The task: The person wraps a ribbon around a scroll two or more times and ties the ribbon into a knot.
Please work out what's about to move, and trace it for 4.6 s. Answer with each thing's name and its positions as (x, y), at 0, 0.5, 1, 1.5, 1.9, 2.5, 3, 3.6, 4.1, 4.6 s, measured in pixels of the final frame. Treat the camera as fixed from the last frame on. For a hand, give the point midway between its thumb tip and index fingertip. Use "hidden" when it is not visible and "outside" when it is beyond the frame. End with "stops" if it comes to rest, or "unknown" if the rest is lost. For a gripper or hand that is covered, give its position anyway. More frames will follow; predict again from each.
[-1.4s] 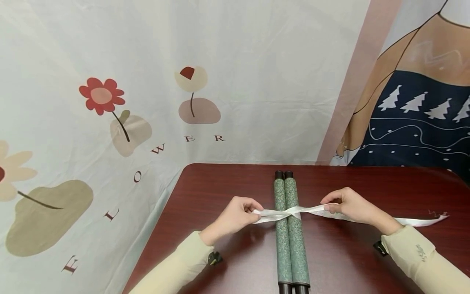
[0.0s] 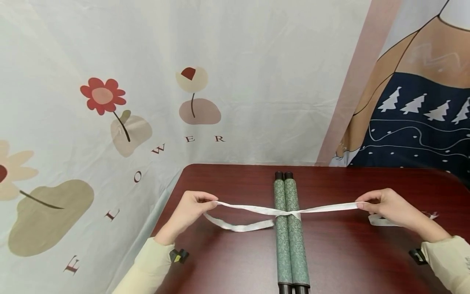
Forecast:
left hand: (211, 203) (198, 206) (200, 215) (201, 216) (205, 212) (243, 211) (259, 216) (253, 206) (252, 208) (253, 201)
right hand: (351, 206) (366, 208) (379, 214) (378, 214) (377, 215) stops

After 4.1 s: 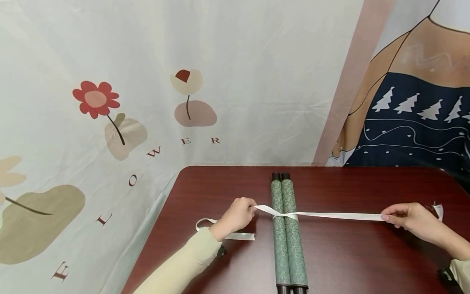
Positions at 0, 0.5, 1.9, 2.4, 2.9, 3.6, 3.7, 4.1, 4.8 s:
left hand: (250, 210) (250, 202) (264, 196) (263, 196) (264, 195) (267, 196) (268, 196) (269, 197) (274, 199)
right hand: (376, 217) (375, 217) (388, 215) unknown

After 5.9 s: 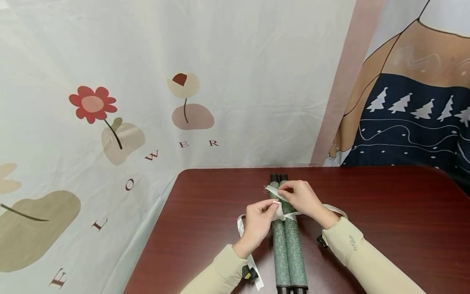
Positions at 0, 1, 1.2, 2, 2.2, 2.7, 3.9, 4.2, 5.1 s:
right hand: (272, 192) (268, 194) (273, 194) (276, 200) (278, 201) (280, 203) stops

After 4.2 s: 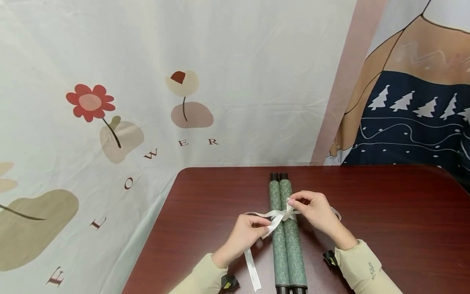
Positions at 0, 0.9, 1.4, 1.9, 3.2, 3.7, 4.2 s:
left hand: (264, 228) (307, 259) (287, 229) (286, 207) (279, 204) (277, 203) (274, 202)
right hand: (282, 201) (282, 201) (282, 203) (280, 207) (293, 228) (322, 227) unknown

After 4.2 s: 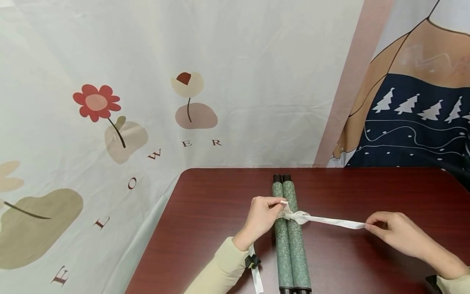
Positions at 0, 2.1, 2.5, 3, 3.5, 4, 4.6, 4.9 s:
left hand: (278, 203) (275, 201) (275, 201) (276, 201) (278, 204) (285, 222) (287, 240) (279, 245)

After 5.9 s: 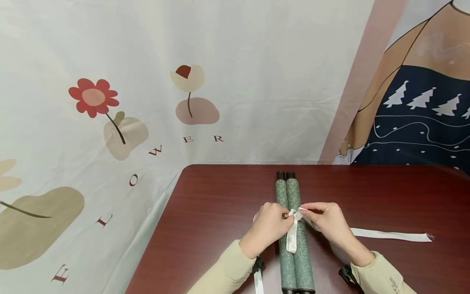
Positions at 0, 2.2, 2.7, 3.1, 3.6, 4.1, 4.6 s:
left hand: (282, 221) (288, 219) (288, 225) (289, 226) (289, 226) (288, 238) (282, 245)
right hand: (294, 210) (290, 217) (286, 210) (288, 217) (285, 212) (286, 208) (288, 206)

